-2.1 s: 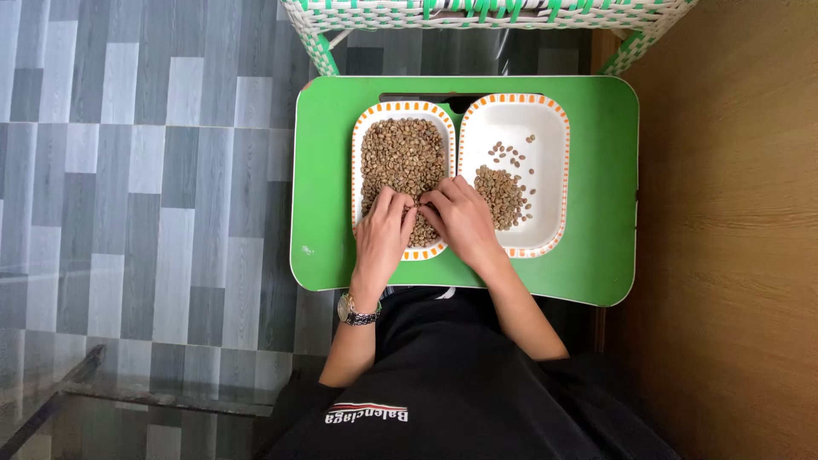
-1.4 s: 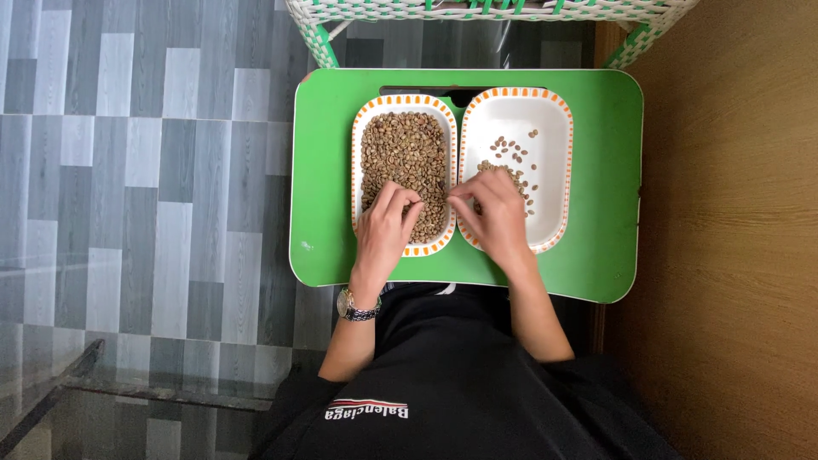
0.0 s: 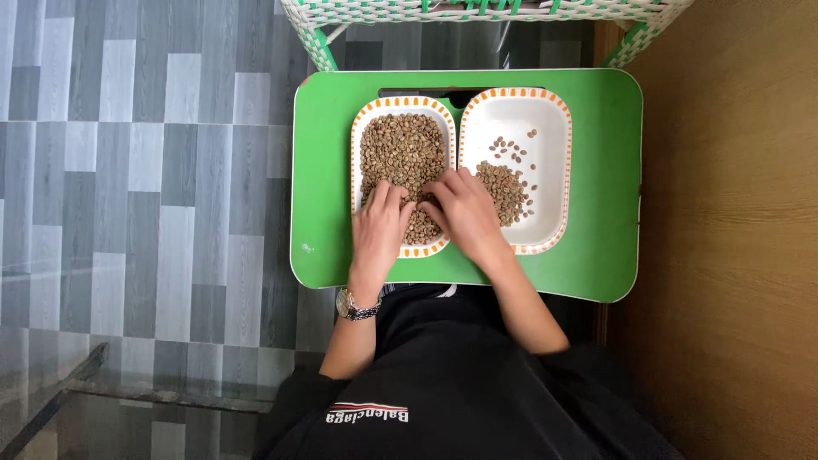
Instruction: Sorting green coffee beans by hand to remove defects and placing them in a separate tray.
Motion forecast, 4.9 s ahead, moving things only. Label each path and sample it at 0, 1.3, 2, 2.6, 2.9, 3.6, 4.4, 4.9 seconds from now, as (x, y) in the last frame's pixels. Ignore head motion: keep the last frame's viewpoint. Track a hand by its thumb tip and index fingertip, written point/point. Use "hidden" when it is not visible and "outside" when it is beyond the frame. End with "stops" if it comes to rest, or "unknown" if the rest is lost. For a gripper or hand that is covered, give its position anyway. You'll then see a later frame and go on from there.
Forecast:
green coffee bean: hidden hidden hidden hidden (419, 202) (503, 188) hidden hidden
green coffee bean: hidden hidden hidden (405, 198) (407, 198) (474, 206) hidden hidden
left hand: (413, 203)/(407, 198) (411, 203)/(408, 204) (407, 200)/(403, 204) (403, 200)/(404, 197) (403, 199)/(407, 195) (473, 210)/(472, 206) (443, 198)/(438, 201) (405, 208)/(401, 206)
right hand: (424, 204)/(426, 188) (419, 200)/(420, 198) (417, 204)/(418, 196) (412, 200)/(416, 202) (419, 199)/(425, 196) (502, 184)/(509, 190) (482, 189)/(485, 191) (420, 212)/(423, 201)

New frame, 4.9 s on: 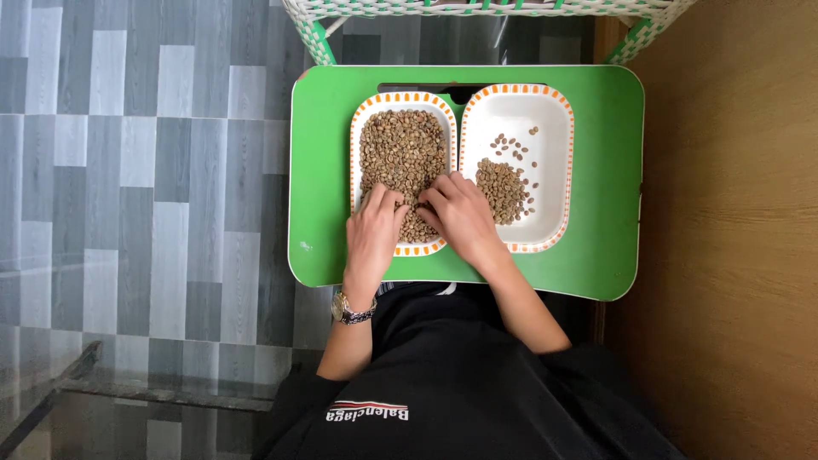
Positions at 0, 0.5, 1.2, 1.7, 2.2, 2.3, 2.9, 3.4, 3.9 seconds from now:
green coffee bean: hidden hidden hidden (409, 206) (476, 193) (488, 190) hidden hidden hidden
left hand: (407, 207)/(402, 204) (409, 208)/(402, 212) (401, 204)/(395, 209) (403, 210)/(395, 210) (433, 211)/(431, 213) (448, 215)/(445, 213) (430, 182)/(427, 172) (404, 186)/(412, 163) (396, 201)/(402, 175)
right hand: (421, 211)/(424, 200) (416, 208)/(423, 204) (417, 212)/(417, 203) (413, 208)/(416, 205) (475, 191)/(484, 191) (489, 185)/(499, 188) (482, 192)/(489, 195) (465, 199)/(473, 201) (431, 197)/(429, 181)

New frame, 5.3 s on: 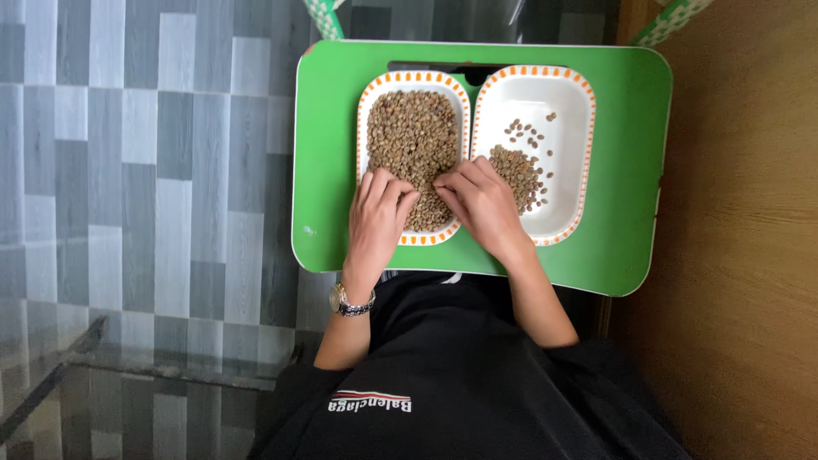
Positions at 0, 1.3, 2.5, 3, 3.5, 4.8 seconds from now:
green coffee bean: hidden hidden hidden (428, 185) (515, 178) hidden
left hand: (418, 195)/(409, 197) (420, 180)/(418, 181) (404, 187)/(397, 181) (403, 181)/(401, 183) (435, 186)/(434, 186) (411, 183)/(411, 174)
right hand: (436, 189)/(440, 187) (456, 185)/(463, 178) (421, 183)/(420, 175) (430, 186)/(435, 181) (515, 178)/(523, 175) (424, 186)/(425, 174)

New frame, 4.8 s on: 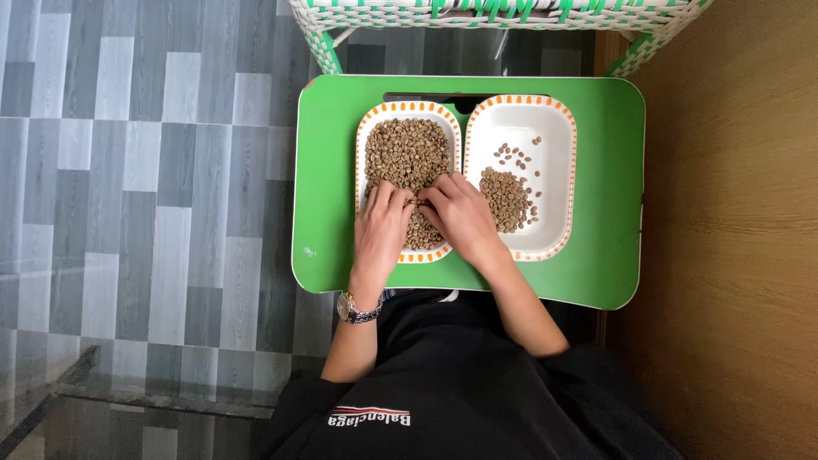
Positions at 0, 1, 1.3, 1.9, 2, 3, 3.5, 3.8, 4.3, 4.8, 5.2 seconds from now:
green coffee bean: hidden (416, 193) (428, 187) (503, 208) (508, 210) hidden hidden hidden hidden hidden hidden
green coffee bean: hidden hidden hidden hidden hidden hidden hidden (425, 206) (483, 196) (516, 199) hidden
green coffee bean: hidden hidden hidden hidden hidden hidden hidden (414, 207) (435, 208) (499, 214) hidden
left hand: (411, 206)/(411, 198) (414, 197)/(413, 194) (422, 187)/(423, 185) (497, 207)/(498, 208) (505, 211)/(506, 211) (407, 215)/(401, 207) (409, 210)/(406, 209) (412, 209)/(407, 211) (432, 212)/(430, 212) (497, 217)/(487, 220) (422, 211)/(420, 208)
right hand: (423, 209)/(424, 197) (470, 195)/(471, 196) (513, 183)/(518, 186) (532, 188)/(537, 193) (534, 189)/(539, 193) (418, 213)/(421, 199) (418, 207)/(421, 204) (429, 208)/(430, 206) (482, 196)/(484, 197) (516, 196)/(520, 197) (446, 210)/(451, 199)

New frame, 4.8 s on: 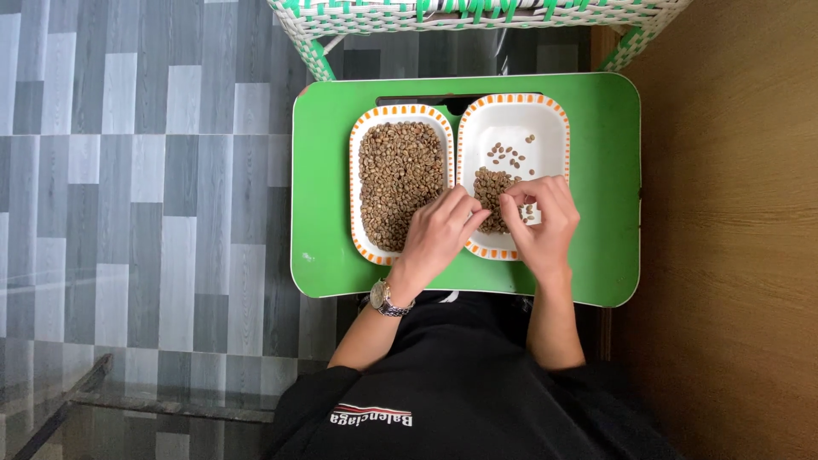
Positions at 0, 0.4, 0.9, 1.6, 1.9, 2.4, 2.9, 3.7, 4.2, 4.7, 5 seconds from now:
green coffee bean: hidden hidden hidden (422, 207) (453, 195) (489, 200) hidden hidden hidden hidden hidden
green coffee bean: hidden hidden hidden (415, 213) (426, 215) (456, 209) hidden hidden hidden hidden hidden
green coffee bean: hidden hidden hidden hidden hidden hidden hidden hidden hidden (429, 208) (465, 202)
left hand: (486, 214)/(476, 216) (411, 210)/(409, 207) (401, 211)/(399, 207) (414, 216)/(405, 217) (425, 218)/(417, 217) (456, 214)/(449, 209) (485, 214)/(476, 217) (403, 211)/(401, 205) (400, 212)/(403, 207) (405, 210)/(411, 206) (419, 212)/(427, 207)
right hand: (502, 192)/(506, 193) (435, 208)/(439, 197) (414, 211)/(415, 201) (422, 209)/(428, 205) (452, 196)/(456, 194) (488, 199)/(496, 198) (509, 190)/(508, 196) (410, 212)/(410, 199) (410, 209)/(411, 203) (430, 207)/(439, 207) (462, 202)/(474, 200)

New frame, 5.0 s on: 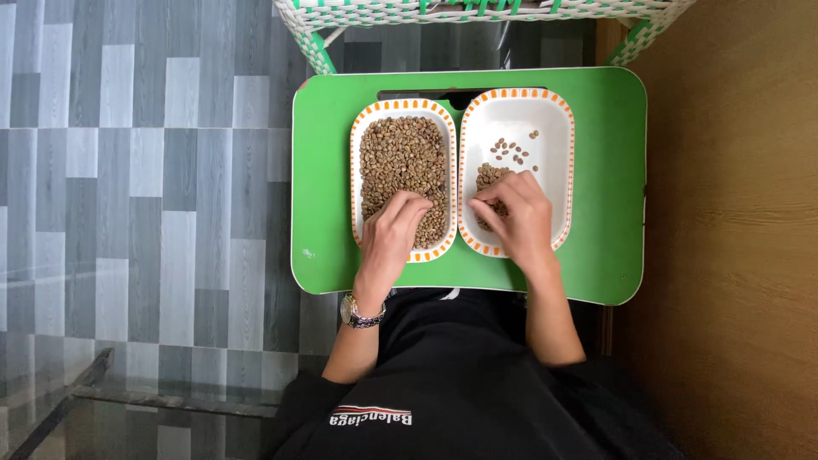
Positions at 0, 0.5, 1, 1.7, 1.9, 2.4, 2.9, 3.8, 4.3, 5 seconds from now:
green coffee bean: (470, 201) (496, 200) hidden hidden hidden hidden hidden hidden hidden hidden
green coffee bean: (431, 204) (457, 208) hidden hidden hidden hidden hidden hidden hidden hidden
green coffee bean: hidden hidden hidden hidden hidden hidden (415, 201) (503, 198) hidden hidden
green coffee bean: hidden hidden hidden hidden hidden hidden (405, 209) (466, 210) hidden hidden
left hand: (423, 210)/(431, 205) (455, 213)/(457, 208) (498, 217)/(483, 220) (405, 212)/(398, 204) (405, 210)/(401, 205) (402, 208)/(400, 209) (404, 211)/(398, 216) (463, 215)/(461, 213) (432, 212)/(432, 212) (405, 209)/(404, 205)
right hand: (467, 201)/(480, 198) (495, 197)/(509, 199) (509, 195)/(522, 199) (413, 210)/(416, 190) (413, 207)/(412, 195) (411, 205)/(410, 199) (416, 202)/(419, 199) (505, 200)/(506, 195) (460, 208)/(467, 200) (414, 207)/(418, 198)

